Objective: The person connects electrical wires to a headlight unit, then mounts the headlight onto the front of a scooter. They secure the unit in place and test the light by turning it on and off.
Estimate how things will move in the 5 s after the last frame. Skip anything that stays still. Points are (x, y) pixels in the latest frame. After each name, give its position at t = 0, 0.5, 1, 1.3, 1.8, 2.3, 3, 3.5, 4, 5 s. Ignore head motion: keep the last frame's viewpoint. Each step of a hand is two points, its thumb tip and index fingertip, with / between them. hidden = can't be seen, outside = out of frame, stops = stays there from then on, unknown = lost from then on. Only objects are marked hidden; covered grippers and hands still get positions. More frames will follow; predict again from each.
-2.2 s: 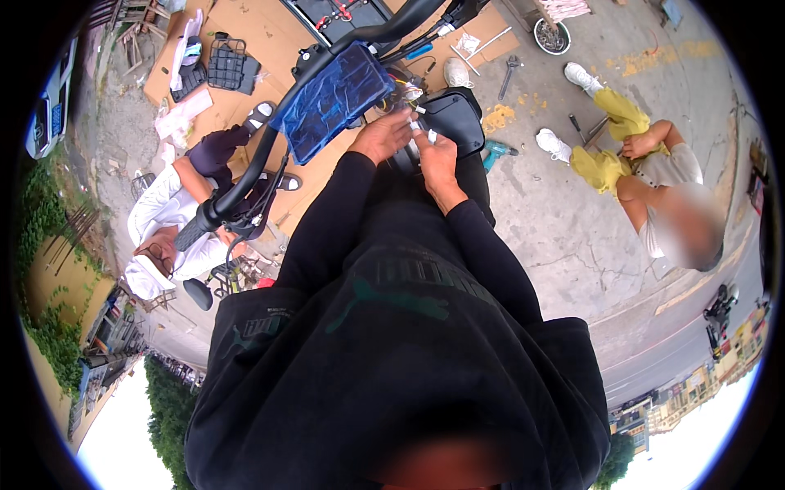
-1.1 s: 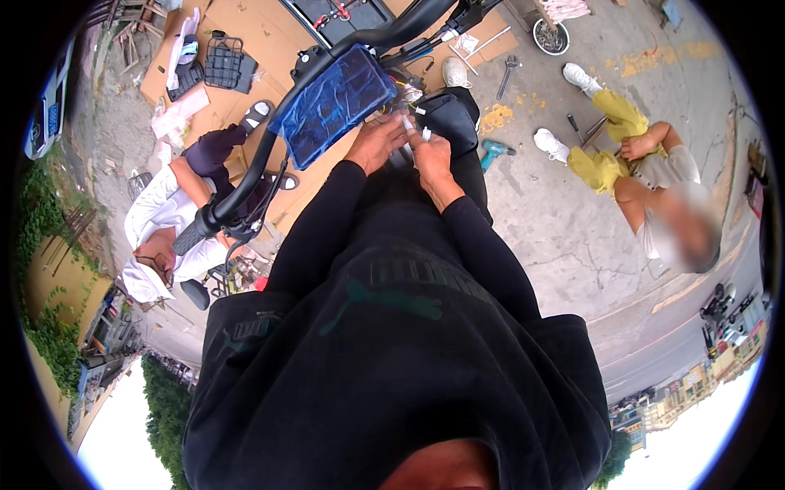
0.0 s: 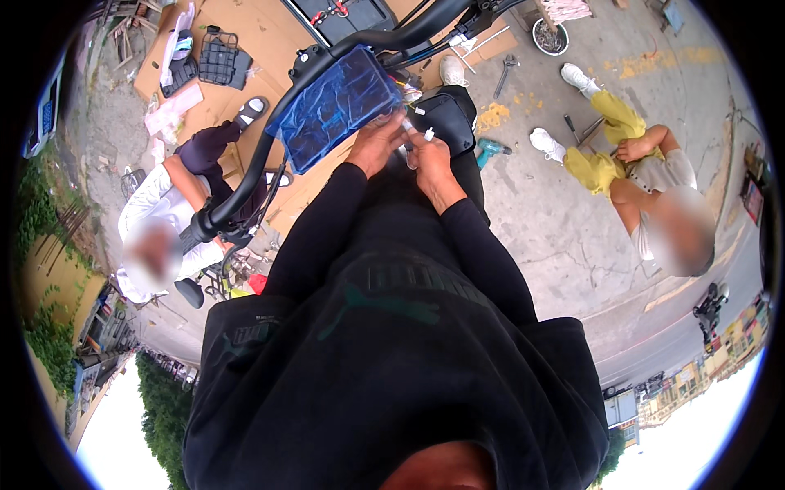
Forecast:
coloured wire bundle with white connectors: (406, 108) (406, 109) (407, 106) (406, 106) (405, 106) (404, 104) (402, 94) (403, 89) (408, 99) (408, 110)
left hand: (398, 115)/(402, 110) (399, 114)/(405, 111) (400, 118)/(405, 111) (400, 119)/(405, 111) (397, 117)/(406, 112) (397, 117)/(405, 113) (413, 104)/(410, 114) (411, 91)/(416, 100) (406, 107)/(409, 108) (407, 116)/(404, 113)
right hand: (411, 130)/(407, 139) (410, 130)/(405, 139) (412, 127)/(406, 136) (411, 127)/(406, 136) (408, 126)/(407, 136) (405, 120)/(407, 131) (433, 135)/(426, 132) (436, 133)/(428, 135) (430, 124)/(421, 125) (418, 127)/(413, 130)

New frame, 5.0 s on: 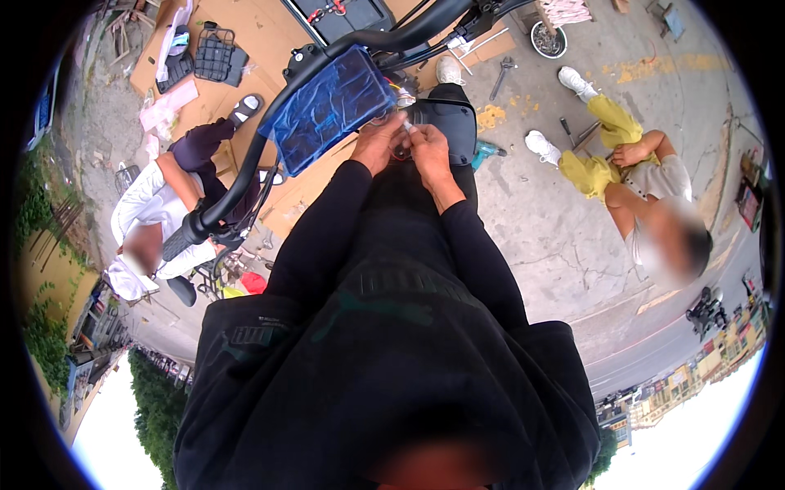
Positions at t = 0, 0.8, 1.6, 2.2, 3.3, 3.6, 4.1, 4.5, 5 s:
black headlight unit with chrome rim: (446, 130) (443, 124) (441, 122) (427, 134) (435, 156) (427, 158) (427, 165) (432, 161) (434, 165)
coloured wire bundle with white connectors: (402, 110) (403, 109) (402, 117) (406, 118) (387, 102) stops
left hand: (401, 116)/(399, 113) (400, 119)/(405, 115) (377, 161)/(370, 143) (405, 180)/(405, 167) (397, 170)/(380, 132) (401, 171)/(380, 123) (399, 174)/(373, 133) (394, 162)/(376, 130) (398, 166)/(378, 131)
right hand: (412, 128)/(407, 131) (413, 124)/(407, 128) (417, 116)/(413, 120) (429, 109)/(426, 110) (461, 102)/(459, 125) (472, 117)/(473, 123) outside (500, 11)/outside (490, 16)/outside

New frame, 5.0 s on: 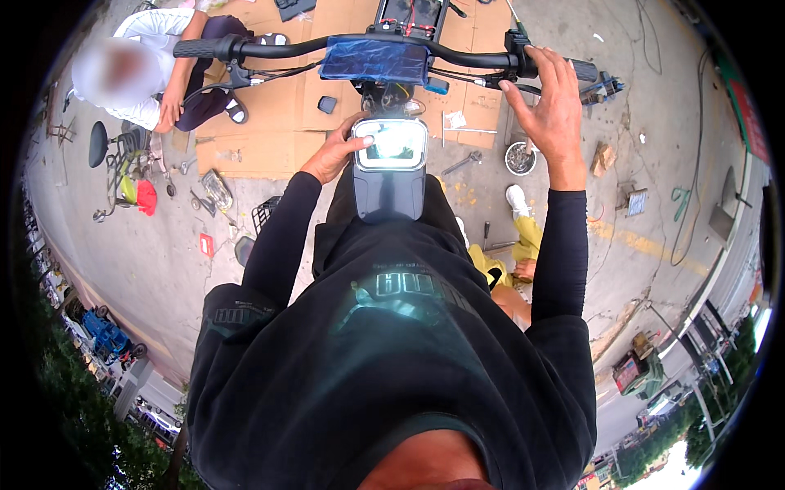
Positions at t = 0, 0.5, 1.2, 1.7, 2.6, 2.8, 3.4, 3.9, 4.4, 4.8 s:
black headlight unit with chrome rim: (390, 162) (392, 163) (393, 163) (392, 171) (364, 171) (366, 170) (401, 166) (397, 163) (403, 174) (412, 189)
scooter handlebar with blue display: (375, 58) (376, 59) (377, 58) (378, 58) (377, 56) (377, 56) (377, 56) (370, 60) (378, 68) (382, 75)
left hand: (371, 139)/(368, 116) (377, 136)/(377, 124) (378, 139)/(372, 120) (378, 190)/(369, 131) (358, 205)/(380, 180) (357, 204)/(384, 187) (438, 125)/(445, 82) (499, 82)/(514, 42) (502, 85)/(512, 41) (504, 90)/(511, 47)
right hand: (508, 82)/(529, 48) (504, 79)/(531, 46) (508, 79)/(529, 48) (501, 80)/(528, 43) (408, 160)/(404, 165) (409, 164)/(395, 169) (407, 166)/(411, 164) (409, 158)/(415, 156) (416, 158)/(424, 159) (420, 168)/(427, 169)

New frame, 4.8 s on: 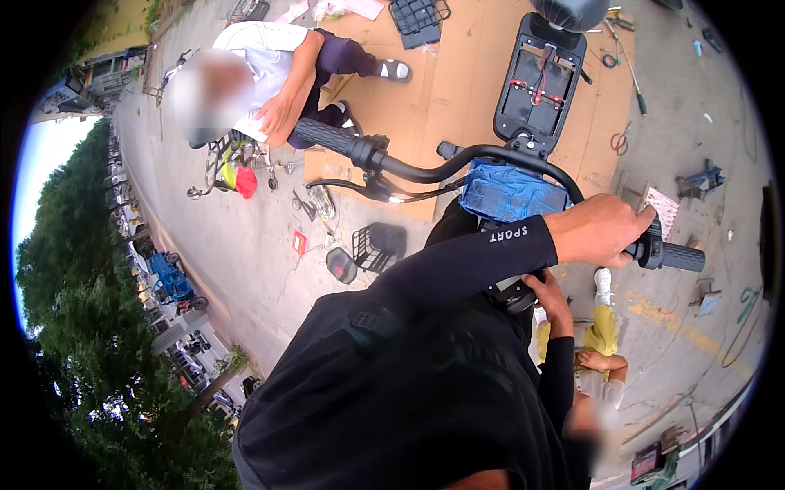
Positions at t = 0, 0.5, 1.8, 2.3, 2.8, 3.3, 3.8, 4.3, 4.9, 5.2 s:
black headlight unit with chrome rim: (513, 289) (516, 311) (503, 271) (496, 257) (508, 267) (540, 256) (554, 269) (539, 264) (550, 221) (550, 219)
coloured wire bundle with white connectors: (519, 201) (519, 201) (519, 201) (519, 201) (519, 201) (519, 201) (517, 198) (520, 184) (518, 193) (515, 194)
left hand: (620, 257)/(642, 210) (626, 253)/(644, 215) (480, 287)/(497, 270) (477, 286)/(478, 230) (505, 298)/(518, 305) (523, 293)/(534, 271) (525, 207)/(515, 211) (537, 200)/(537, 202) (511, 195)/(526, 195) (505, 192)/(495, 182)
right hand: (525, 276)/(531, 269) (526, 284)/(529, 278) (525, 271)/(525, 269) (491, 283)/(529, 255) (523, 273)/(535, 252) (564, 241)/(562, 218) (574, 237)/(560, 232) (554, 241)/(541, 222) (552, 204)/(549, 194) (551, 207)/(547, 204)

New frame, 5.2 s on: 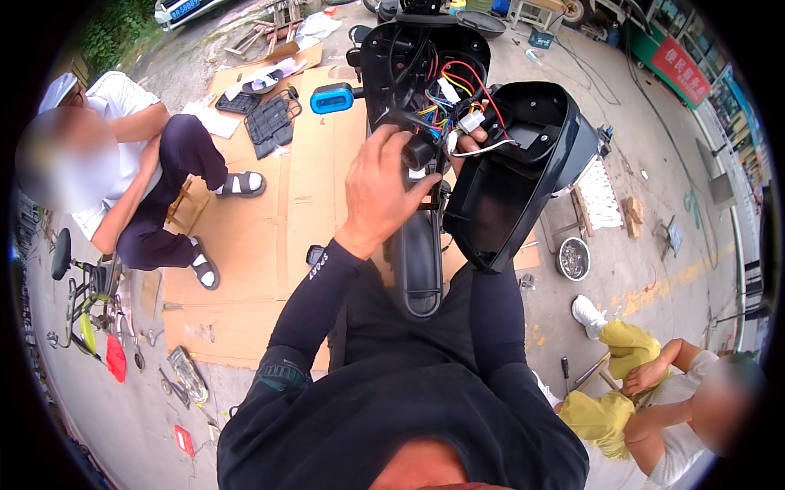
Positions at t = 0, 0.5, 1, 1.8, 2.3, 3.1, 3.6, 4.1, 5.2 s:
black headlight unit with chrome rim: (518, 165) (546, 197) (553, 236) (550, 132) (544, 170) (495, 147) (456, 110) (459, 100) (454, 96)
round black horn with cable: (418, 152) (406, 145) (402, 126) (418, 68) (430, 55) (427, 64) hidden hidden hidden
left hand: (424, 171)/(402, 133) (415, 157)/(403, 113) (411, 145)/(438, 120) (403, 106)/(431, 71) (406, 77)/(421, 64) (417, 100)/(434, 75) (409, 127)/(412, 81) (372, 146)/(380, 118) (396, 143)/(359, 106)
right hand: (507, 143)/(499, 140) (542, 166)/(511, 131) (537, 173)/(499, 138) (528, 92)/(505, 63) (527, 114)/(509, 80) (541, 167)/(509, 130) (512, 137)/(502, 94) (517, 114)/(511, 78) (488, 125)/(508, 91)

